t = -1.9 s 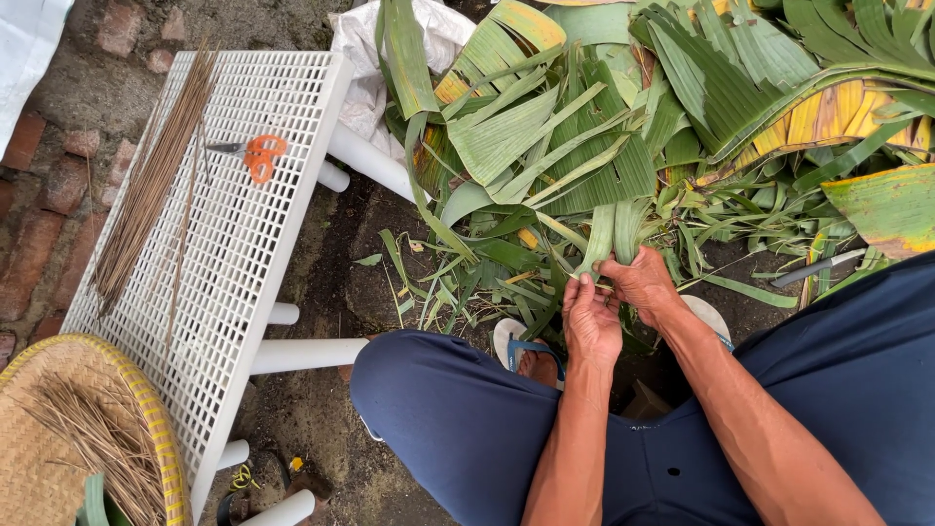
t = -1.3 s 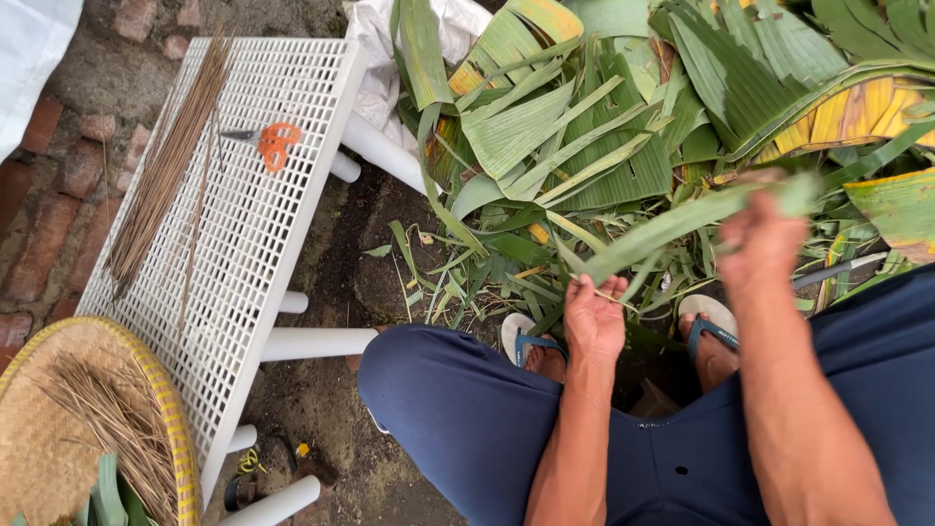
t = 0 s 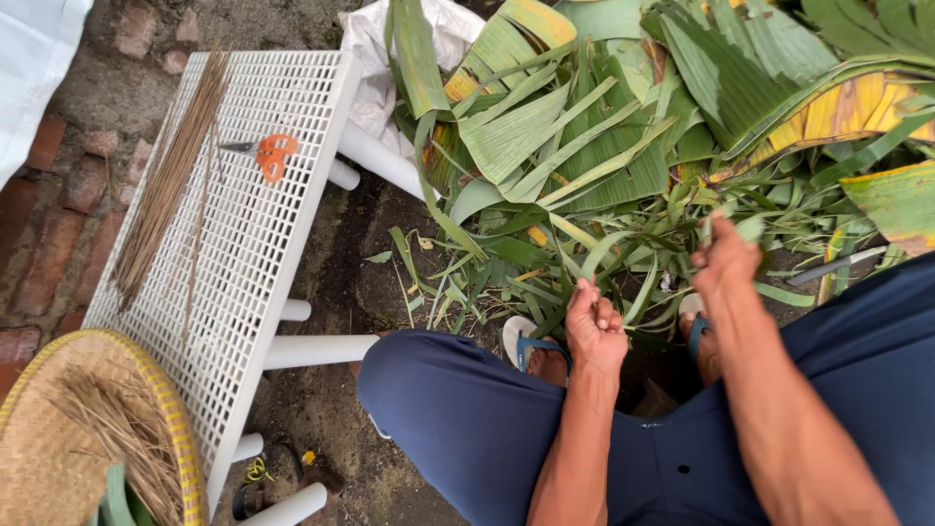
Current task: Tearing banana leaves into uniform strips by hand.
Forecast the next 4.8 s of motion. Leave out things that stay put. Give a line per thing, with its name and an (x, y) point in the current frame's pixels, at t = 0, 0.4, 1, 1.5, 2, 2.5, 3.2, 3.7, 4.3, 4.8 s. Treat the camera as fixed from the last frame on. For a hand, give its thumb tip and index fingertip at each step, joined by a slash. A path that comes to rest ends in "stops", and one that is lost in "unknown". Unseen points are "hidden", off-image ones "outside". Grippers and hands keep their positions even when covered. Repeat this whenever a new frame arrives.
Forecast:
pale green banana leaf piece with yellow streak: (593, 257) (603, 254) (600, 254) (592, 245) (583, 264) (608, 241) (602, 245) (600, 255) (604, 245) (585, 245)
bunch of narrow banana leaf strips: (735, 229) (687, 220) (656, 229) (643, 215) (729, 198) (678, 219) (639, 236) (689, 206) (653, 227) (672, 218)
left hand: (582, 279)/(592, 282) (590, 275)/(599, 285) (602, 274)/(615, 290) (590, 266)/(629, 299) (585, 301)/(604, 307) (591, 262)/(605, 264) (568, 261)/(603, 255) (567, 262)/(605, 280) (614, 274)/(621, 270) (579, 262)/(571, 244)
right hand: (716, 215)/(720, 226) (642, 235)/(634, 251) (616, 246)/(629, 261) (608, 249)/(619, 250) (695, 193)/(698, 196) (651, 241)/(649, 233) (607, 273)/(609, 275) (653, 238)/(656, 235) (626, 262)/(635, 271) (633, 244)/(634, 254)

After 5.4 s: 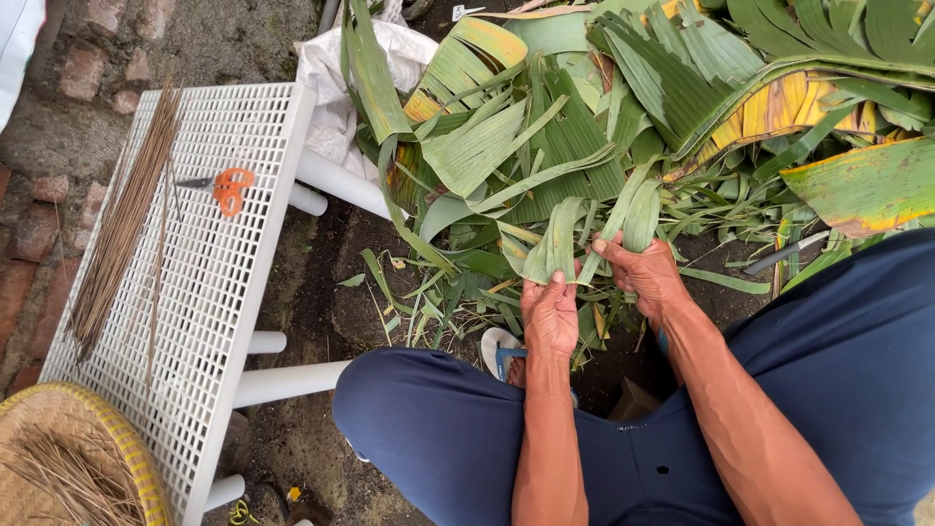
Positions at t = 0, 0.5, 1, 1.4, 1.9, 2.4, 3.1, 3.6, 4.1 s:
bunch of narrow banana leaf strips: (640, 216) (694, 198) (638, 227) (614, 230) (617, 224) (618, 225) (612, 232) (610, 233) (643, 211)
left hand: (562, 273)/(543, 253) (551, 273)/(527, 253) (568, 275)/(539, 254) (574, 276)/(546, 253) (562, 272)/(538, 253) (568, 272)/(541, 253) (579, 276)/(548, 255) (581, 277)/(548, 259) (583, 281)/(561, 261)
right hand: (594, 245)/(601, 243) (652, 207)/(664, 206) (606, 250)/(617, 242) (578, 264)/(593, 259) (580, 262)/(592, 261) (582, 259)/(594, 263) (586, 263)/(597, 271) (590, 266)/(595, 275) (612, 218)/(608, 230)

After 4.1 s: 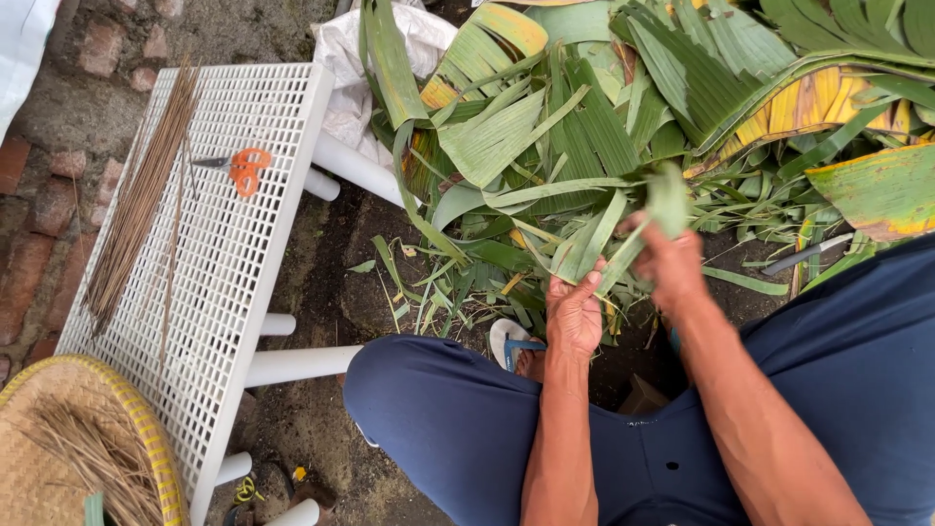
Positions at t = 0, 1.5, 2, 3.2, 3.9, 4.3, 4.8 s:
pale green banana leaf piece with yellow streak: (583, 244) (571, 230) (572, 237) (561, 234) (577, 233) (588, 243) (580, 247)
bunch of narrow banana leaf strips: (666, 205) (653, 215) (647, 227) (700, 176) (661, 217) (641, 217) (622, 230)
left hand: (600, 274)/(577, 253) (588, 269)/(564, 253) (564, 270)/(559, 263) (561, 265)/(558, 256) (577, 267)/(572, 256) (565, 264)/(588, 265) (561, 246)/(599, 270)
right hand: (634, 210)/(628, 222) (608, 242)/(619, 251) (601, 248)/(614, 257) (656, 213)/(652, 224) (624, 225)/(612, 232) (599, 247)/(607, 250) (596, 286)/(598, 277)

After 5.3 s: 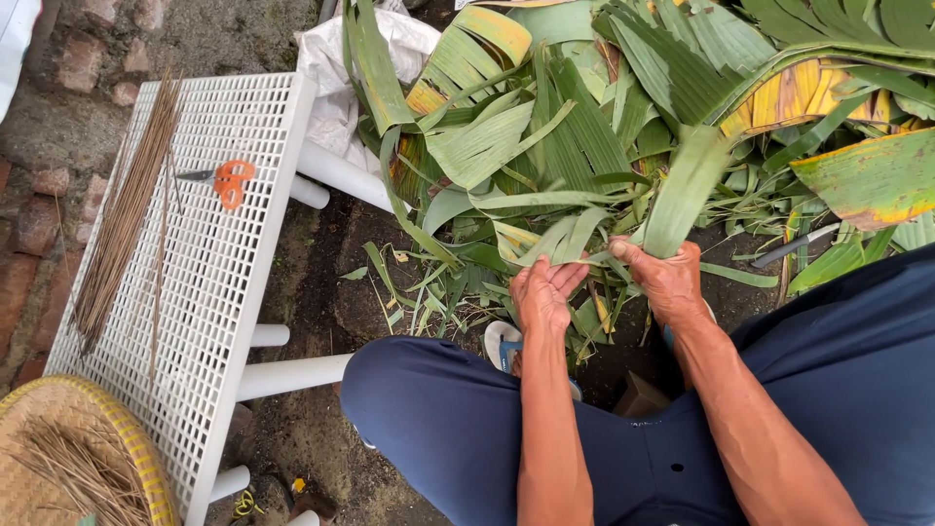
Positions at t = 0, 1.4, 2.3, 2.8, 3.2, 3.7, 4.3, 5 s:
pale green banana leaf piece with yellow streak: (555, 241) (575, 218) (579, 225) stops
bunch of narrow banana leaf strips: (678, 202) (641, 232) (653, 226) (645, 222) stops
left hand: (544, 256)/(549, 264) (560, 260)/(564, 248) (562, 261)/(565, 255) (565, 261)/(567, 261) (564, 262)/(567, 262) (560, 260)/(562, 258) stops

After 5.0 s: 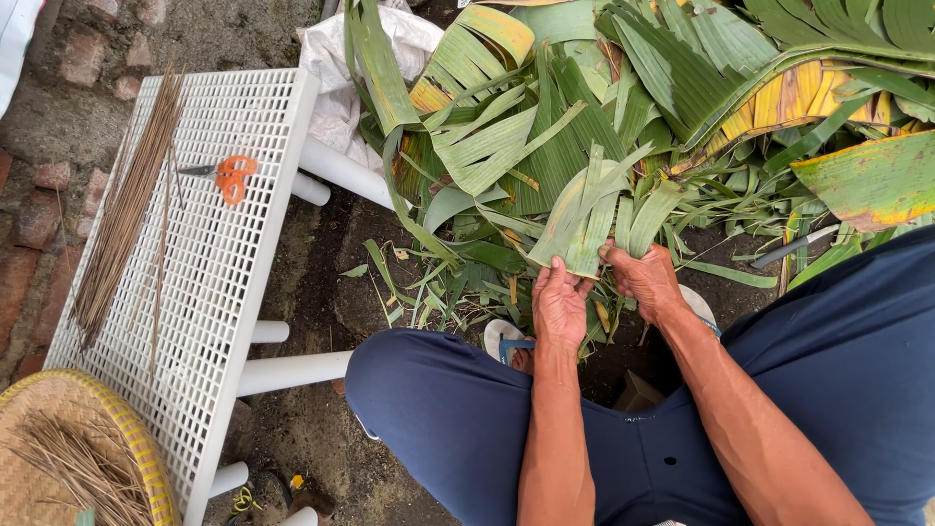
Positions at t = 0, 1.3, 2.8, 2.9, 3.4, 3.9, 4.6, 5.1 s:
pale green banana leaf piece with yellow streak: (580, 224) (528, 217) (562, 231) (565, 227) (576, 230) (557, 212) (531, 219) (558, 226)
bunch of narrow banana leaf strips: (643, 224) (806, 159) (644, 218) (647, 212) (624, 218) (673, 200) (639, 205) (617, 205)
left hand: (557, 259)/(561, 251) (515, 260)/(517, 243) (556, 261)/(561, 254) (558, 261)/(564, 253) (548, 258)/(569, 251) (559, 243)/(570, 244) (531, 269)/(533, 262) (548, 267)/(554, 260)
right hand: (605, 255)/(605, 248) (771, 135)/(760, 155) (620, 226)/(606, 238) (617, 229)/(606, 237) (593, 254)/(599, 249) (625, 215)/(635, 220) (617, 223)/(616, 215) (587, 249)/(597, 243)

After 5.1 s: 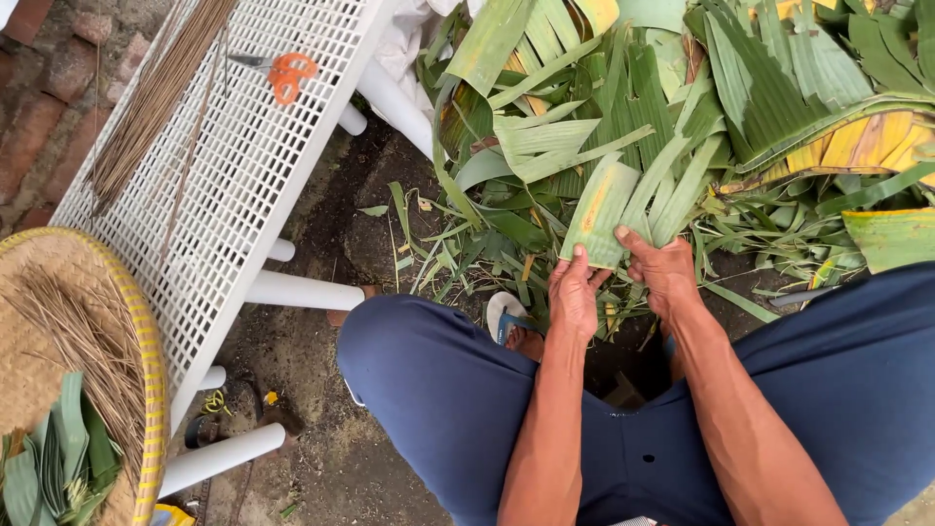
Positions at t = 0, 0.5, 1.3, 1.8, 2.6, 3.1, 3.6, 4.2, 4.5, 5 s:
pale green banana leaf piece with yellow streak: (599, 212) (538, 238) (591, 229) (612, 217) (625, 227) (627, 223) (629, 225) (642, 224) (593, 212) (609, 220)
bunch of narrow banana leaf strips: (666, 205) (758, 218) (681, 228) (685, 215) (675, 212) (678, 211) (678, 215) (719, 191) (871, 162) (673, 211)
left hand: (577, 250)/(583, 245) (534, 263)/(545, 251) (586, 250)/(597, 264) (600, 249)/(602, 243) (607, 250)/(607, 241) (609, 248)/(612, 239) (608, 253)/(611, 244) (607, 256)/(612, 248) (571, 240)/(585, 227) (595, 242)/(607, 231)
right hand: (623, 241)/(634, 238) (743, 201)/(751, 200) (649, 231)/(638, 241) (649, 230)/(648, 239) (636, 243)/(643, 241) (641, 250)/(644, 243) (643, 253)/(645, 242) (679, 211)/(683, 216) (872, 131)/(853, 143) (634, 224)/(647, 239)

